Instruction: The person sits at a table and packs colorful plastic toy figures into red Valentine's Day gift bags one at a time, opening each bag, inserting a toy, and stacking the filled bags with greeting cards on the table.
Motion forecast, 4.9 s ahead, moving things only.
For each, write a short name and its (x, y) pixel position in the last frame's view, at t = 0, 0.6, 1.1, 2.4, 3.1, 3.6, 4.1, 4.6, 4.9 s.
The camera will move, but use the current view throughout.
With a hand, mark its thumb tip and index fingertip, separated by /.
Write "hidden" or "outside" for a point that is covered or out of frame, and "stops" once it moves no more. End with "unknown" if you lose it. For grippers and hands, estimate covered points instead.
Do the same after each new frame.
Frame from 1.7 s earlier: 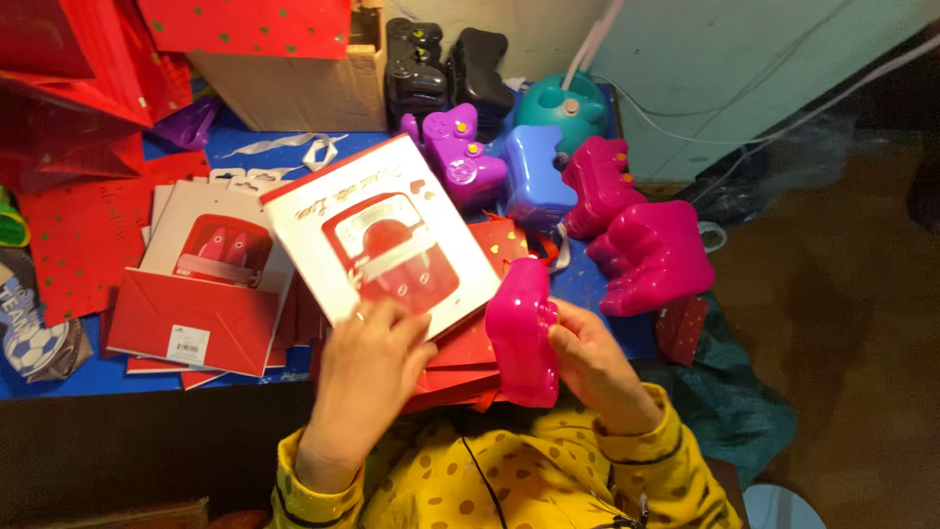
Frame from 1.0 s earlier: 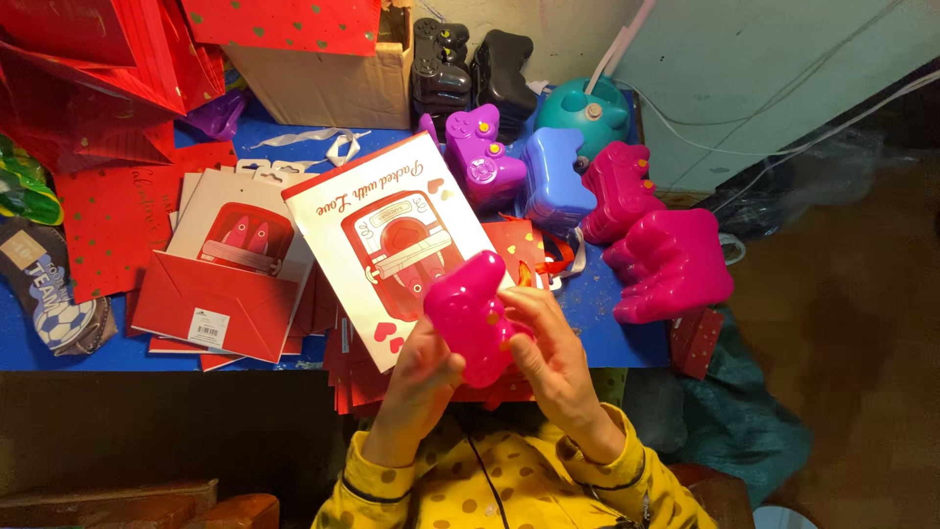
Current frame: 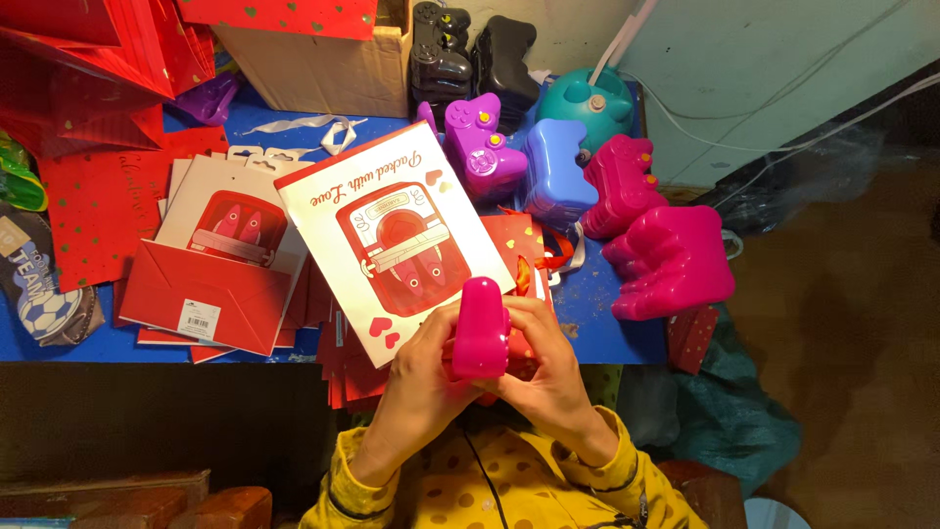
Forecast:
pink controller case front half with yellow buttons: (495, 329) (490, 336) (507, 354) (639, 302) (633, 144) (624, 160) (634, 164) stops
plain pink controller case back half: (470, 329) (467, 336) (430, 339) (418, 318) (551, 350) (544, 352) (550, 322) (596, 299) (620, 288)
left hand: (499, 370)/(480, 305) (499, 371)/(487, 324) (468, 346)/(468, 312) (366, 302)/(429, 279) (545, 347)/(543, 284) (540, 353)/(539, 291) (548, 336)/(535, 268) (599, 342)/(573, 254) (604, 292)/(578, 228)
right hand: (477, 374)/(486, 313) (483, 378)/(484, 316) (514, 390)/(491, 322) (697, 320)/(611, 268) (620, 146)/(664, 107) (610, 159)/(649, 127) (657, 196)/(663, 152) (633, 360)/(654, 252) (577, 371)/(625, 289)

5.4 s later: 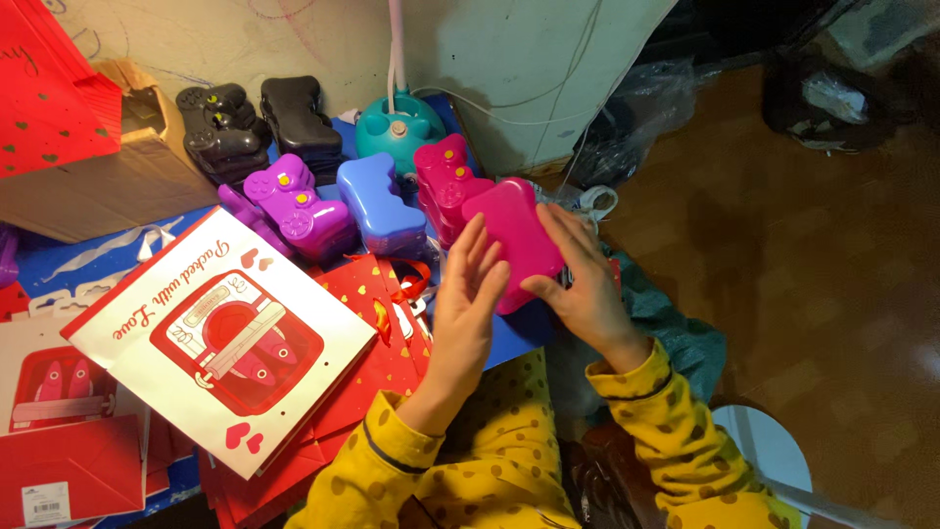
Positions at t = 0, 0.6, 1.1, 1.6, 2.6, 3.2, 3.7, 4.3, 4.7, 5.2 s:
white Packed with Love gift bag: (220, 341) (220, 341) (220, 341) (228, 344) (255, 388) (284, 384) (232, 401) (33, 446) outside outside
red Happy Valentine's Day gift bag with gold hearts: (49, 91) (49, 91) (49, 91) (49, 91) (49, 91) (49, 91) (49, 91) (49, 91) (49, 91) (4, 70)
left hand: (500, 266)/(478, 216) (470, 257)/(471, 219) (439, 293)/(432, 243) (154, 368)/(108, 357) (207, 415)/(79, 435) (224, 385)/(207, 364) (202, 403)/(189, 389) (118, 471)/(39, 514) (149, 336)/(61, 322) (102, 51)/outside
right hand: (521, 282)/(543, 206) (537, 278)/(555, 222) (551, 304)/(564, 242) (325, 335)/(311, 293) (348, 366)/(326, 326) (357, 382)/(337, 343) (342, 385)/(314, 352) (321, 393)/(289, 366) (301, 407)/(269, 376) (330, 402)/(301, 369)

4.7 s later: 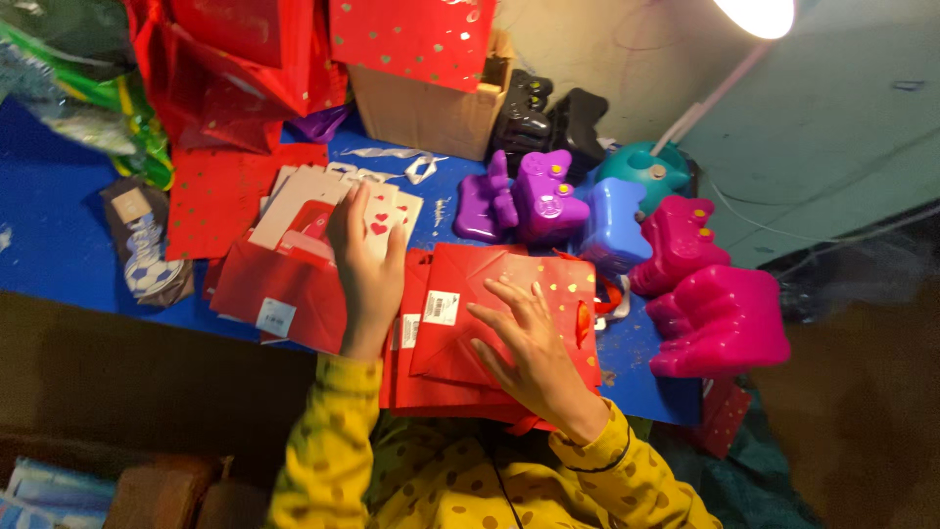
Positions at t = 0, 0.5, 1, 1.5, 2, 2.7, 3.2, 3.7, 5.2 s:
red Happy Valentine's Day gift bag with gold hearts: (411, 38) (409, 4) (410, 9) (456, 237) (500, 272) (520, 327) (480, 292) (357, 291) (479, 258)
left hand: (401, 229)/(367, 187) (504, 21)/outside (406, 27)/outside (392, 306)/(394, 303) (397, 303)/(406, 289) (421, 300)/(434, 289) (361, 290)/(375, 269) (292, 292)/(262, 270) (385, 336)/(368, 259)
right hand: (478, 346)/(474, 308) (509, 357)/(509, 316) (500, 346)/(504, 303) (556, 300)/(603, 247) (572, 299)/(604, 266) (568, 422)/(557, 396) (552, 357)/(524, 328) (645, 329)/(644, 281) (550, 292)/(544, 268)

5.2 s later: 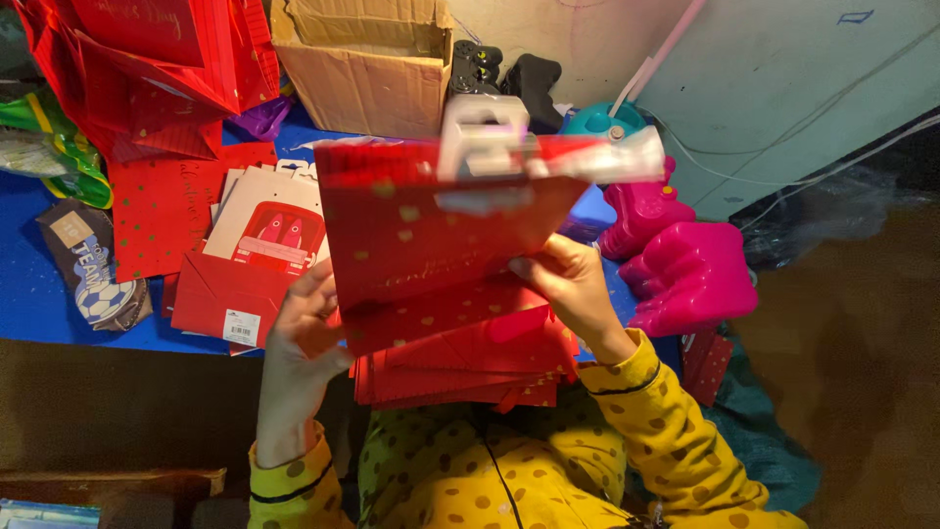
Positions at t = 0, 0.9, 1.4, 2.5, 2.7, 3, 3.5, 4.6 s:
red Happy Valentine's Day gift bag with gold hearts: (441, 242) (403, 289) (485, 303) (466, 283) stops
pink controller case front half with yellow buttons: hidden (539, 285) (640, 318) (495, 294) (489, 298) (500, 295) (501, 311) (510, 339)
plain pink controller case back half: hidden hidden (622, 314) (477, 291) (471, 294) (481, 293) (483, 309) (489, 338)
left hand: (352, 334)/(325, 257) (252, 279)/(264, 261) (443, 246)/(437, 221) (490, 301)/(485, 259) (486, 309)/(481, 259) (489, 315)/(473, 261) (499, 337)/(483, 271) (507, 358)/(496, 292)
right hand: (520, 268)/(511, 244) (522, 310)/(559, 247) (617, 336)/(673, 281) (488, 313)/(509, 259) (486, 322)/(499, 267) (490, 327)/(500, 274) (495, 342)/(496, 287) (483, 353)/(493, 305)

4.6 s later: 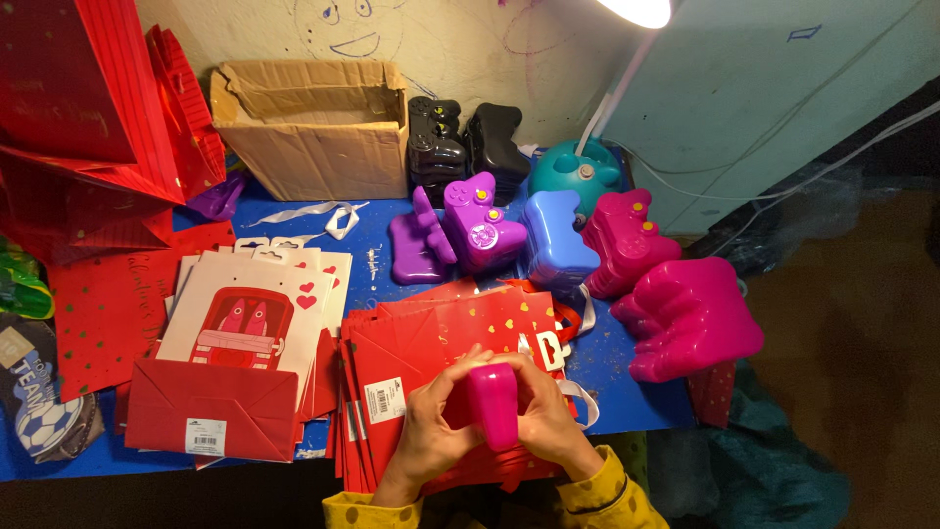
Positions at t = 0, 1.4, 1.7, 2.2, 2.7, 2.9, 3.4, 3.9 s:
pink controller case front half with yellow buttons: (505, 404) (496, 389) (499, 392) (536, 360) (541, 358) (540, 359) (535, 363) (534, 365)
plain pink controller case back half: (483, 406) (475, 391) (479, 393) (427, 388) (425, 386) (424, 388) (421, 388) hidden
left hand: (504, 428)/(484, 354) (504, 407)/(479, 349) (504, 411)/(480, 350) (432, 415)/(438, 332) (414, 405)/(440, 326) stops
right hand: (479, 422)/(483, 367) (480, 406)/(481, 356) (488, 410)/(484, 359) (527, 378)/(524, 323) (535, 376)/(526, 315) (534, 377)/(525, 316) stops

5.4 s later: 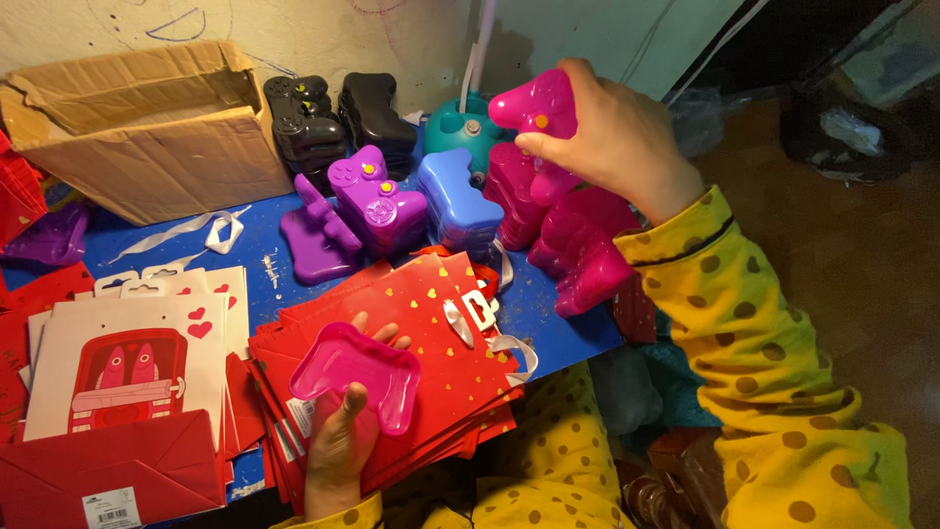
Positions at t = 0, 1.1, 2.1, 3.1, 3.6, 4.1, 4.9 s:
pink controller case front half with yellow buttons: (540, 125) (526, 131) (521, 157) (534, 172) stops
plain pink controller case back half: (357, 375) (356, 372) (356, 373) (432, 389) (433, 378) (434, 366) (604, 219)
left hand: (355, 386)/(361, 320) (353, 384)/(361, 320) (354, 385)/(362, 320) (447, 405)/(431, 367) (445, 390)/(436, 357) (415, 384)/(382, 345) (530, 395)/(508, 334)
right hand: (523, 141)/(562, 70) (529, 161)/(504, 153) (536, 165)/(504, 153) (494, 366)/(448, 343) (475, 382)/(439, 324) (465, 394)/(438, 327) (586, 226)/(618, 163)

